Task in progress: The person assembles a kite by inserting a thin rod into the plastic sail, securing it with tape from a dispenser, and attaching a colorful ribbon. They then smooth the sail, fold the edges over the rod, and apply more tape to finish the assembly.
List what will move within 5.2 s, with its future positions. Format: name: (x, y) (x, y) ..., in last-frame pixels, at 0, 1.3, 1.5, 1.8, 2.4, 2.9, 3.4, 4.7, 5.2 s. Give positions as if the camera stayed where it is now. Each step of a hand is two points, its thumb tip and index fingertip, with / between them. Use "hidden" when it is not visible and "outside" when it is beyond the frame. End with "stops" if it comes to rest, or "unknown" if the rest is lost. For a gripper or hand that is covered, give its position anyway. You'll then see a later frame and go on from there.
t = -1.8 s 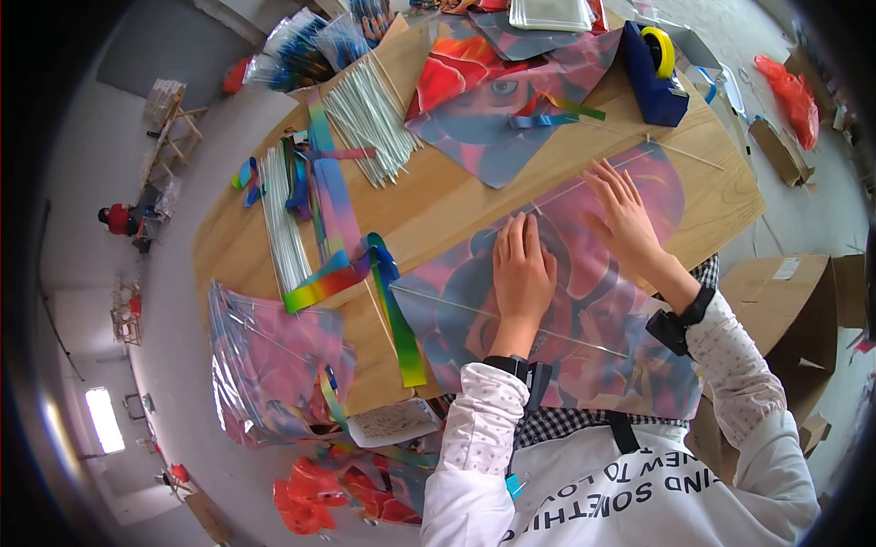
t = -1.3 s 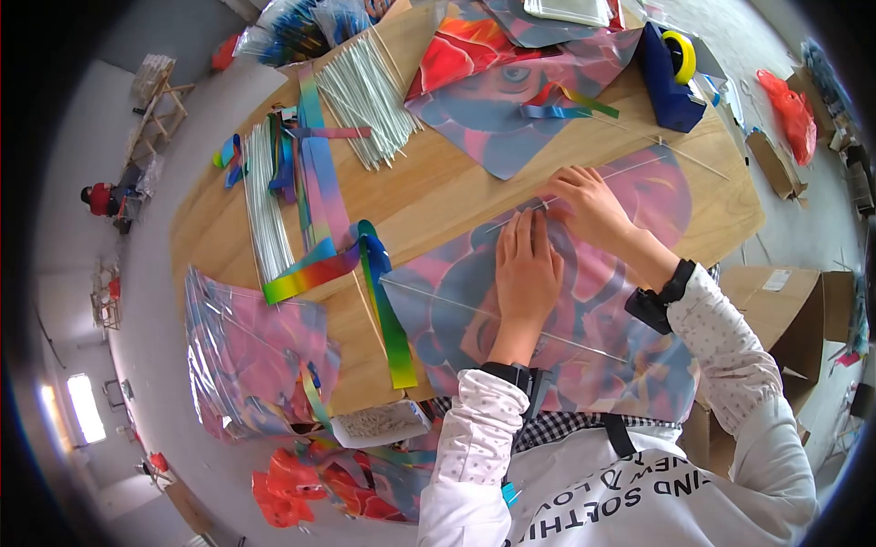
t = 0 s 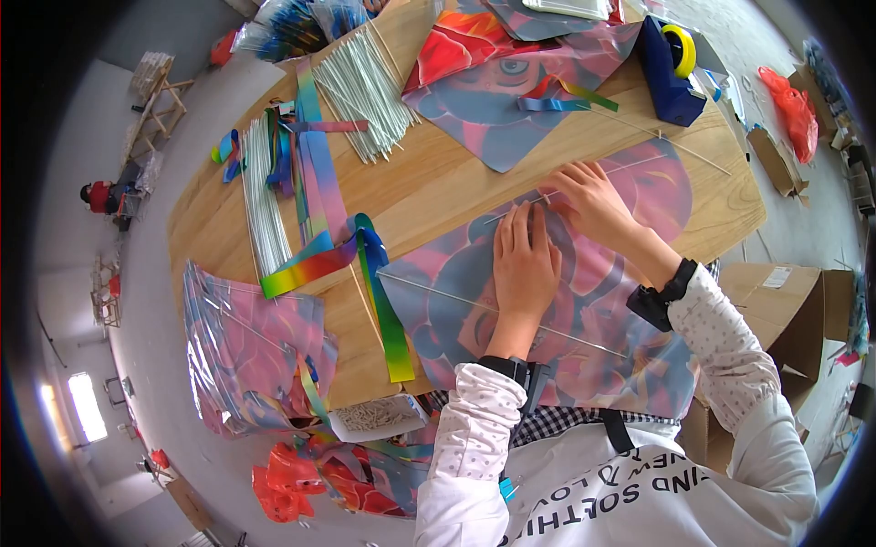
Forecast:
right hand: (557, 203)/(547, 185) (594, 204)/(587, 182) (593, 203)/(586, 183) (594, 204)/(586, 182) (594, 203)/(585, 182) (591, 205)/(581, 180) (555, 204)/(547, 190) (562, 205)/(553, 183) (583, 209)/(582, 187)

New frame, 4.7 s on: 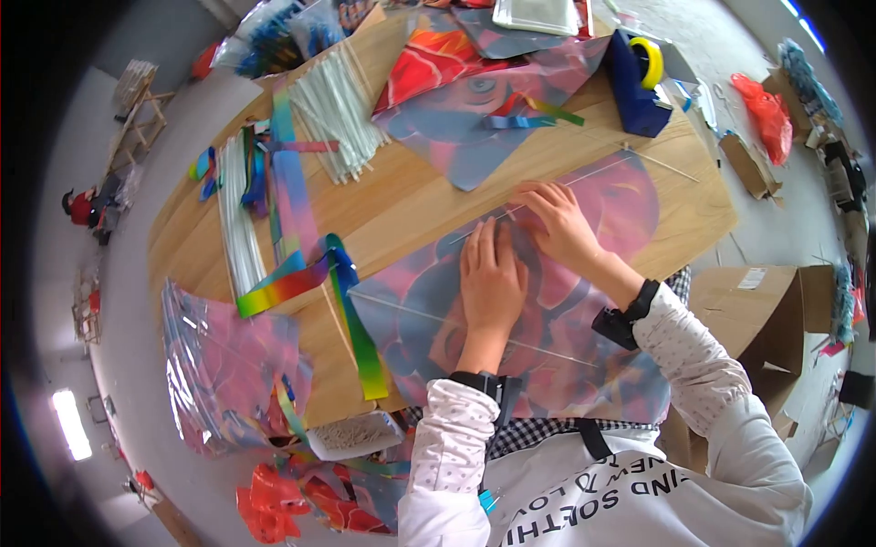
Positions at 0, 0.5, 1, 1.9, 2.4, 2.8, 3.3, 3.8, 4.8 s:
thin white rod with connector: (626, 148) (626, 148) (626, 148) (626, 148) (626, 148) (626, 148) (629, 147) (624, 144) (673, 196)
left hand: (513, 256)/(503, 226) (512, 257)/(501, 225) (511, 256)/(504, 227) (516, 259)/(508, 215) (658, 167)/(648, 128) (680, 177)/(671, 146) (589, 144)/(589, 134) (595, 137)/(595, 132) (683, 242)/(678, 238)
right hand: (527, 220)/(517, 200) (548, 223)/(546, 202) (548, 222)/(545, 201) (700, 166)/(698, 136) (660, 90)/(654, 100) (672, 94)/(666, 102) (720, 170)/(705, 177) (720, 176)/(708, 184) (725, 166)/(708, 173)

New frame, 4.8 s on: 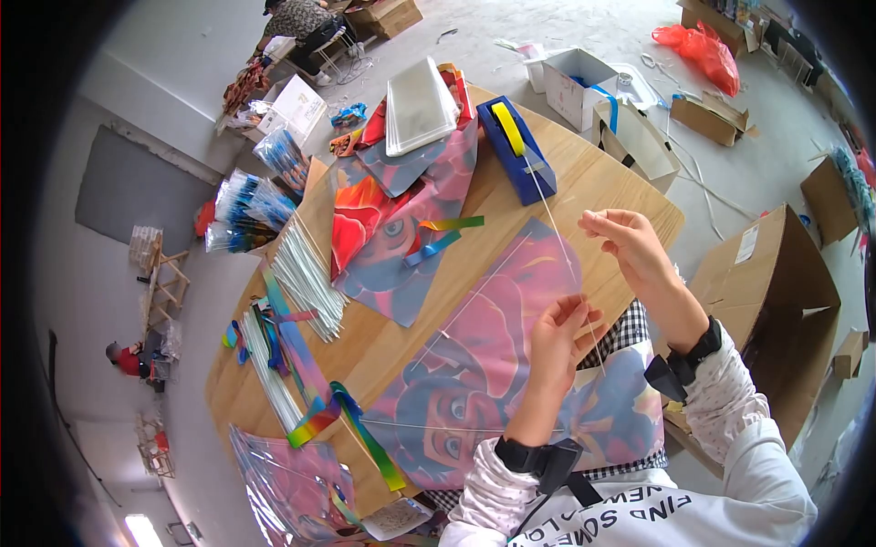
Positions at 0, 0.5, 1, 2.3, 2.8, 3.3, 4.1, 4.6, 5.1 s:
thin white rod with connector: (568, 260) (574, 265) (579, 268) (558, 289) (438, 246) (452, 251) stops
strip of clear tape: hidden hidden hidden hidden hidden hidden hidden (417, 308) (444, 320)
left hand: (584, 305)/(584, 300) (590, 305)/(590, 299) (595, 312)/(596, 305) (570, 333)/(570, 324) (429, 279)/(428, 273) (517, 186)/(527, 195) (534, 189)/(533, 193) (316, 388)/(304, 369) (365, 389)/(367, 388)
right hand: (587, 213)/(581, 226) (598, 266)/(600, 276) (628, 376)/(628, 383) (625, 392)/(626, 397) (623, 391)/(624, 395) (621, 393)/(621, 398) (635, 393)/(636, 395) (608, 292)/(600, 282) (537, 239)/(541, 236)

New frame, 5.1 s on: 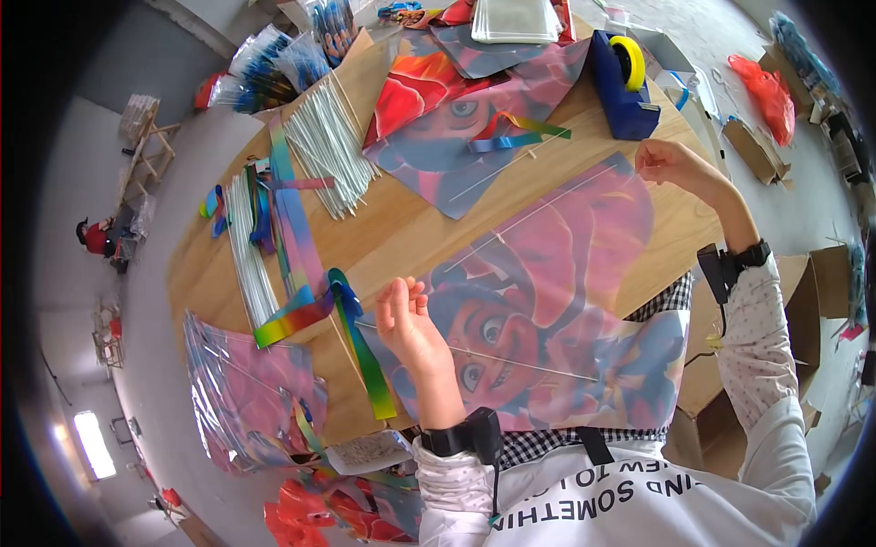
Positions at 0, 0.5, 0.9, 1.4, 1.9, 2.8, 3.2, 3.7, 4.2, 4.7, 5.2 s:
left hand: (396, 283)/(397, 282) (427, 265)/(426, 270) (432, 269)/(431, 274) (430, 269)/(428, 275) (433, 271)/(432, 277) stops
right hand: (640, 173)/(641, 172) (624, 158)/(624, 154) (623, 159)/(624, 142) stops

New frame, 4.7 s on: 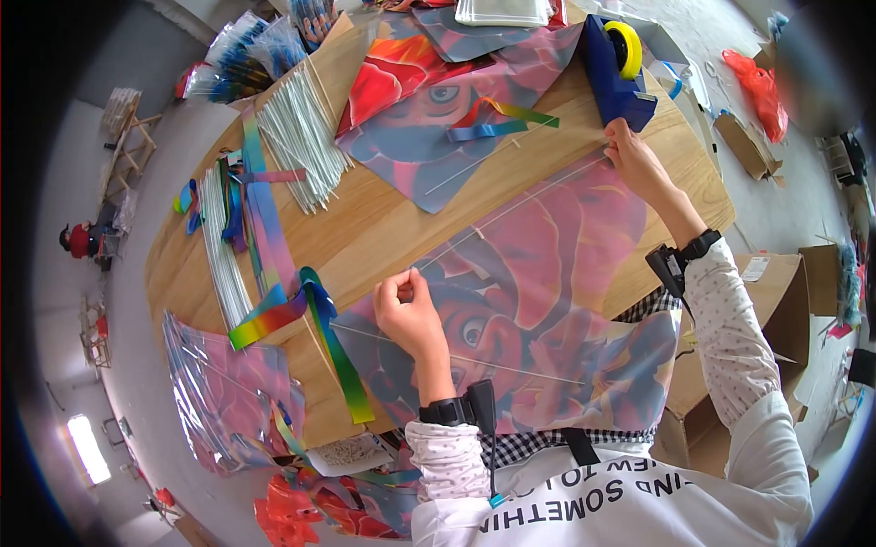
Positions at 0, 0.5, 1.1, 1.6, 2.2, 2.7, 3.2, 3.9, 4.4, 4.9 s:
left hand: (414, 271)/(411, 279) (412, 270)/(410, 280) (411, 262)/(398, 274) (412, 267)/(397, 273) (511, 280)/(475, 231) (451, 316)/(419, 272) (489, 283)/(448, 243) (547, 252)/(498, 212) (543, 248)/(504, 208) (525, 249)/(501, 212)
right hand: (608, 147)/(611, 133) (609, 148)/(610, 133) (609, 147)/(610, 133) (610, 147)/(609, 133) (609, 148)/(610, 134) (612, 147)/(610, 133) (613, 152)/(610, 134) (610, 149)/(612, 134) (607, 150)/(601, 129) (457, 258)/(446, 232)

